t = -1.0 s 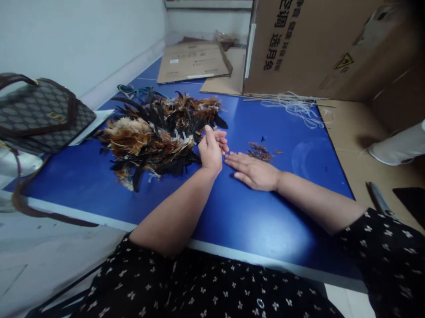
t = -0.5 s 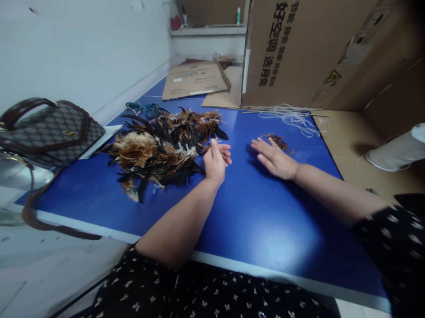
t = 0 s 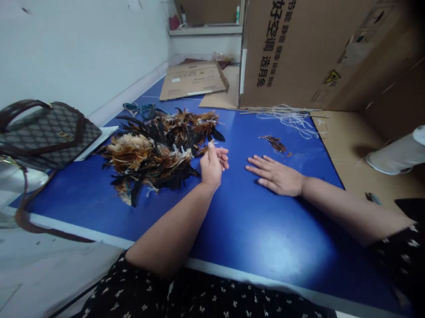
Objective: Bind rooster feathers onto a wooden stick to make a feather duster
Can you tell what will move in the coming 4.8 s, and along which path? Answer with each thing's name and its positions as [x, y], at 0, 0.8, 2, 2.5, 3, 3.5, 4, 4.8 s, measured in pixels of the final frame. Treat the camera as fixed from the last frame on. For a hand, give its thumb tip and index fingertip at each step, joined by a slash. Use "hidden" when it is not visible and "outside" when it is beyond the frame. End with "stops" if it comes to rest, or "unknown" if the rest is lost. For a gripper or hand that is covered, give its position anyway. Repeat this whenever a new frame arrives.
left hand: [210, 141]/[226, 152] [218, 141]/[232, 154] [222, 140]/[234, 152] [204, 151]/[197, 149] [167, 138]/[171, 144] [229, 136]/[229, 138] [251, 120]/[249, 116] [256, 130]/[260, 130]
right hand: [259, 183]/[246, 168] [307, 177]/[324, 164] unknown

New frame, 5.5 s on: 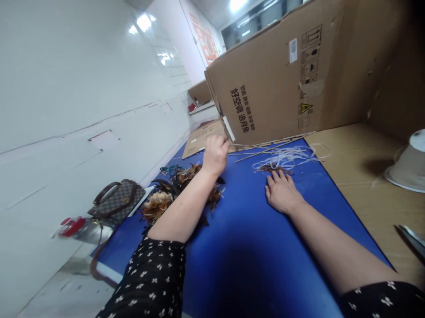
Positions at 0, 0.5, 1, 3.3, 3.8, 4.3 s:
thin wooden stick: [256, 147] [249, 140] [247, 172] hidden hidden [252, 177]
bunch of long black feathers: hidden hidden hidden hidden [147, 169] [163, 185]
left hand: [227, 145]/[231, 146] [229, 182]/[231, 179] [243, 205]/[243, 191] [183, 199]/[177, 204] [152, 191]/[153, 187] [177, 188]/[181, 182]
right hand: [267, 186]/[268, 177] [267, 183]/[265, 177] [266, 184]/[263, 165] unknown

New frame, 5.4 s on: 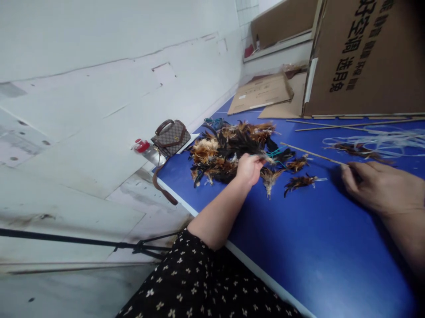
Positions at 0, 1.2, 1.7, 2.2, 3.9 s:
thin wooden stick: [329, 160] [332, 149] [315, 155] [351, 144] [289, 166]
bunch of long black feathers: [249, 146] [268, 146] [257, 136] [276, 121] [236, 127]
green-black feather bundle: hidden hidden [307, 175] [304, 226] [304, 226]
left hand: [262, 155]/[254, 155] [279, 161]/[275, 158] [274, 151]/[269, 157] [290, 156]/[288, 152] [260, 144]/[262, 142]
right hand: [342, 166]/[353, 170] [318, 161]/[335, 178] [307, 169]/[318, 183] [328, 160]/[337, 171] [300, 177]/[307, 183]

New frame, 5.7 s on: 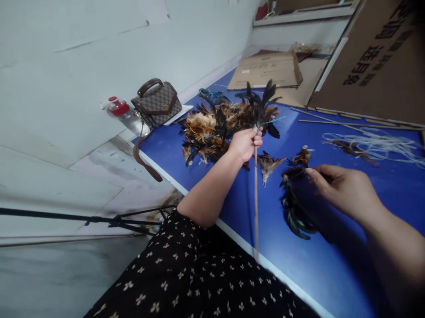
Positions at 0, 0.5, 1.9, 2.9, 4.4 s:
thin wooden stick: [256, 190] [243, 191] [260, 198] [257, 207] [256, 206]
bunch of long black feathers: [260, 104] [283, 113] [337, 133] [339, 147] [346, 160]
green-black feather bundle: [297, 210] [288, 206] hidden hidden hidden
left hand: [262, 132]/[262, 130] [271, 140]/[271, 142] [311, 161]/[298, 168] [312, 180]/[299, 181] [308, 183]/[298, 189]
right hand: [306, 171]/[310, 179] [296, 186]/[284, 186] [317, 161]/[310, 174] [312, 166]/[305, 182] [307, 165]/[305, 180]

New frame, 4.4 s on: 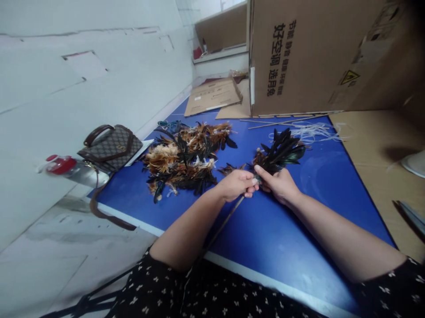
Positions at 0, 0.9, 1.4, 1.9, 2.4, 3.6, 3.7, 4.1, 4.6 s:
bunch of long black feathers: [279, 153] [274, 154] [279, 152] [283, 149] [282, 149] [276, 152] [276, 151] [241, 133] [240, 132]
left hand: [262, 180]/[257, 188] [267, 181]/[255, 190] [264, 179]/[259, 187] [261, 176]/[264, 182] [264, 175]/[260, 183] [264, 177]/[260, 183] [264, 176]/[260, 183] [237, 156]/[235, 162] [236, 155]/[234, 161]
right hand: [254, 166]/[261, 178] [253, 170]/[260, 176] [256, 170]/[262, 180] [259, 168]/[262, 177] [260, 167]/[267, 178] [261, 166]/[270, 179] [261, 165]/[270, 178] [289, 149]/[293, 153] unknown

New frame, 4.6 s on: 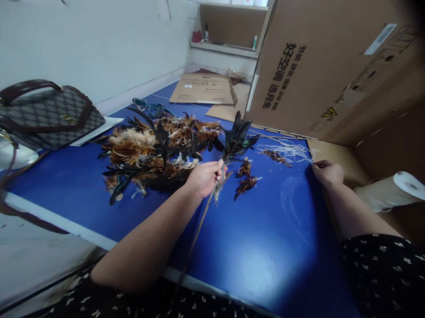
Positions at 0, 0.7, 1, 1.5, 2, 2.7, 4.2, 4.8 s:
thin wooden stick: [201, 225] [198, 232] [197, 230] [177, 257] [191, 205] stops
bunch of long black feathers: [236, 140] [233, 136] [232, 138] [213, 146] stops
white string: [295, 153] [290, 152] [288, 152] [284, 159] [284, 161] [280, 162] [280, 165] [286, 165]
left hand: [225, 161]/[223, 168] [223, 159]/[223, 166] [223, 158]/[221, 166] [214, 161]/[208, 148] [262, 197]/[263, 196] [263, 206]/[263, 210] [261, 203]/[255, 207] [257, 206]/[254, 211]

